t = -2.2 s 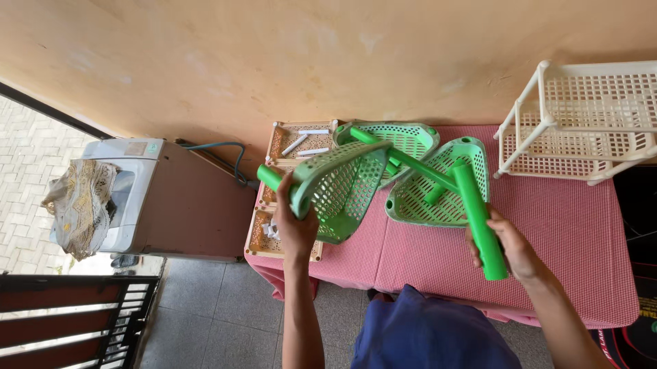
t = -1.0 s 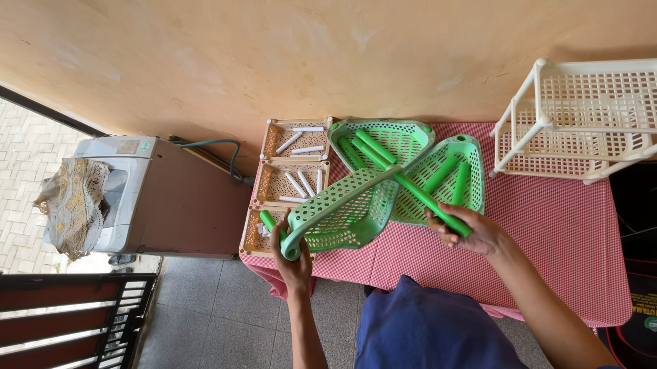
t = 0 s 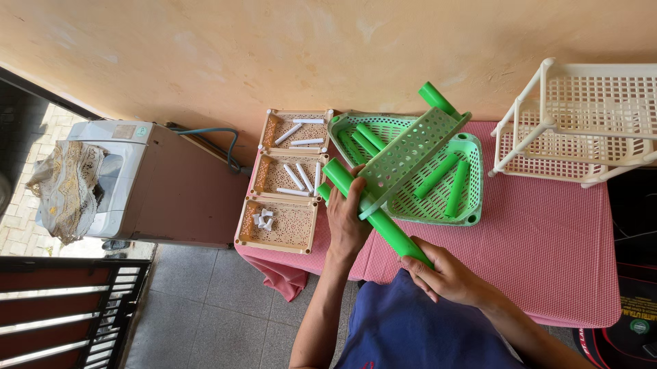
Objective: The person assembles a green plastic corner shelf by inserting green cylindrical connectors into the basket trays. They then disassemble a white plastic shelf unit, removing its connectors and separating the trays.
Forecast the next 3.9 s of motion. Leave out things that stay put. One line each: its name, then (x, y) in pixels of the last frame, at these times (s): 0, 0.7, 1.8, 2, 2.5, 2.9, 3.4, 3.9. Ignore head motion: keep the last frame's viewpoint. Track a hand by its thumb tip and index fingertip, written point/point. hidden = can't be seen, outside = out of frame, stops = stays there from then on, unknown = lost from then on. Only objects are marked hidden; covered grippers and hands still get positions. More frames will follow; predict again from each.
green triangular basket tray: (413, 159) (418, 155) (324, 194) (341, 221) (336, 182) (340, 186) (333, 174) (349, 176)
long green tube: (399, 240) (401, 235) (445, 212) (441, 188) (432, 193) stops
short green tube: (325, 192) (324, 180) (326, 242) hidden hidden hidden (365, 251) (344, 258)
short green tube: (435, 98) (448, 99) (352, 115) hidden hidden hidden hidden hidden
short green tube: (339, 176) (351, 165) (251, 195) (264, 211) (266, 202) (267, 194) (269, 184) hidden
left hand: (380, 198)/(364, 178) (382, 195)/(375, 170) (281, 211)/(268, 195) (291, 227)/(275, 211) (293, 215)/(297, 207) (291, 209)/(300, 203) (280, 191)/(280, 173) (309, 207)/(336, 206)
right hand: (407, 261)/(400, 260) (405, 259)/(402, 258) (441, 222)/(445, 214) (440, 197)/(454, 195) (410, 224)/(402, 226) (377, 261)/(387, 230) (347, 243)/(361, 226) (327, 252)/(341, 242)

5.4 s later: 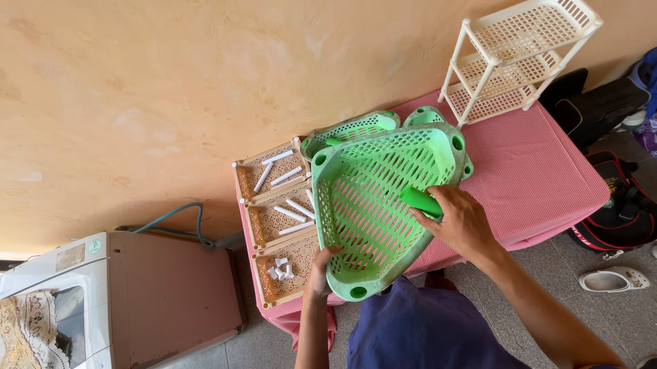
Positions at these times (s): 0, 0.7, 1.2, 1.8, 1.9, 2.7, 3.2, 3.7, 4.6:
green triangular basket tray: (382, 205) (376, 218) (366, 172) (353, 173) (353, 173) (351, 179) (350, 183) (340, 180) (388, 220)
short green tube: (421, 202) (383, 226) (307, 188) (300, 173) (298, 176) (299, 177) (298, 185) (283, 181) (351, 170)
short green tube: hidden hidden (447, 216) (419, 229) hidden hidden hidden (428, 240) (386, 233)
left hand: (337, 250)/(350, 239) (298, 241)/(312, 233) (277, 226)/(312, 199) (370, 215)/(370, 206) (370, 217)/(368, 208) (369, 224)/(365, 216) (368, 226)/(365, 219) (362, 226)/(358, 221) (352, 260)/(360, 254)
right hand: (413, 213)/(427, 194) (473, 180)/(465, 202) (434, 222)/(435, 214) (404, 231)/(409, 223) (402, 231)/(405, 224) (397, 237)/(399, 234) (398, 244)/(399, 238) (411, 242)/(415, 244) (444, 211)/(440, 184)

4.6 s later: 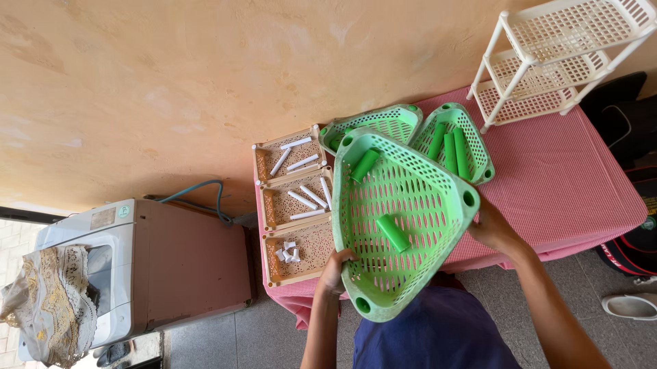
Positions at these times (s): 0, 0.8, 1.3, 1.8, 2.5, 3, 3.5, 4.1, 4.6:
green triangular basket tray: (395, 220) (478, 128) (492, 118) (447, 134) (446, 221) (436, 225) (431, 223) (439, 235) (451, 234)
short green tube: (364, 165) (492, 82) (513, 77) (449, 99) (468, 216) (454, 223) (449, 224) (461, 231) (470, 228)
short green tube: (392, 233) (445, 144) (459, 134) (421, 146) (425, 224) (419, 233) (413, 228) (422, 234) (432, 231)
short green tube: hidden hidden hidden (539, 165) (448, 238) (441, 245) (433, 241) (441, 250) (452, 248)
left hand: (354, 255)/(364, 249) (404, 194)/(395, 184) (396, 193)/(397, 181) (367, 208)/(368, 195) (377, 260)/(384, 250) (381, 257)/(377, 256) (374, 254)/(367, 254) (389, 255)/(380, 253) (400, 275)/(382, 267)
right hand: (455, 218)/(455, 190) (465, 203)/(465, 196) (455, 212)/(454, 198) (492, 192)/(495, 188) (473, 203)/(480, 190) (457, 215)/(463, 205) (451, 216)/(455, 207) (496, 208)/(474, 197) outside

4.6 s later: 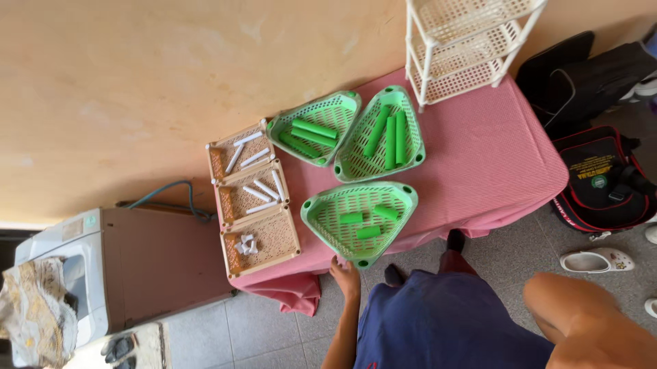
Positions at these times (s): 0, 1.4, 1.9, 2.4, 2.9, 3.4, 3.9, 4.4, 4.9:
green triangular basket tray: (361, 220) (399, 183) stops
short green tube: (386, 212) (405, 192) stops
short green tube: (351, 218) (376, 195) stops
short green tube: (369, 233) (395, 206) stops
cream three-tier plastic rack: (467, 43) (486, 42) (525, 80) (527, 95) (529, 96) stops
left hand: (347, 258)/(332, 252) (434, 189)/(436, 185) (427, 124)/(427, 117) (434, 115)/(458, 124) (439, 114)/(463, 131) (441, 116)/(466, 136) (438, 111)/(460, 134) stops
right hand: outside (524, 38)/(520, 35) (571, 58)/(562, 62) (577, 71)/(569, 83) (595, 50)/(577, 85) (601, 48)/(586, 87) stops

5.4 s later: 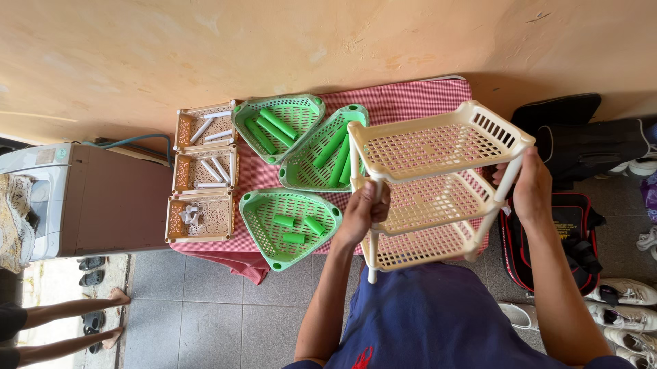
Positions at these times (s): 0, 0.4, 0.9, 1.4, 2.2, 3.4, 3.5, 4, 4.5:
cream three-tier plastic rack: (431, 187) (434, 186) (461, 210) (457, 211) (461, 211) (449, 189) (453, 190) (452, 180) (441, 187)
left hand: (367, 183)/(383, 203) (443, 206)/(446, 213) (471, 224)/(460, 212) (468, 227)/(467, 220) (466, 220)/(454, 214) (432, 161)/(429, 151) (444, 166)/(443, 161) (496, 216)/(477, 209) (478, 235)/(477, 221)
right hand: (532, 149)/(502, 160) (510, 184)/(503, 172) (470, 185)/(475, 203) (467, 193)/(476, 206) (464, 188)/(482, 206) (516, 205)/(511, 200) (521, 208)/(513, 200) (500, 184)/(506, 202) (484, 203)/(496, 214)

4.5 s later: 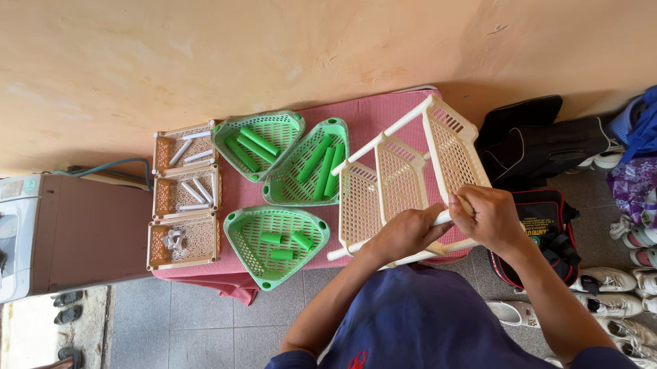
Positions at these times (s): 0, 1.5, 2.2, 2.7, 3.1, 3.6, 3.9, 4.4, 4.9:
cream three-tier plastic rack: (409, 187) (416, 180) (431, 178) (434, 172) (422, 183) (428, 188) (437, 186) (419, 196) (411, 177)
left hand: (447, 229)/(445, 216) (451, 230)/(447, 229) (384, 128)/(383, 121) (378, 149)/(370, 157) (412, 197)/(400, 194) (418, 212)/(406, 208) (425, 215)/(413, 211) (386, 158)/(390, 162) (437, 192)/(426, 181)
right hand: (448, 197)/(461, 207) (458, 190)/(471, 195) (478, 202)/(486, 198) (512, 190)/(508, 179) (406, 189)/(430, 182) (412, 190)/(433, 194) (420, 192)/(438, 195) (465, 198)/(465, 194) (433, 160)/(451, 180)

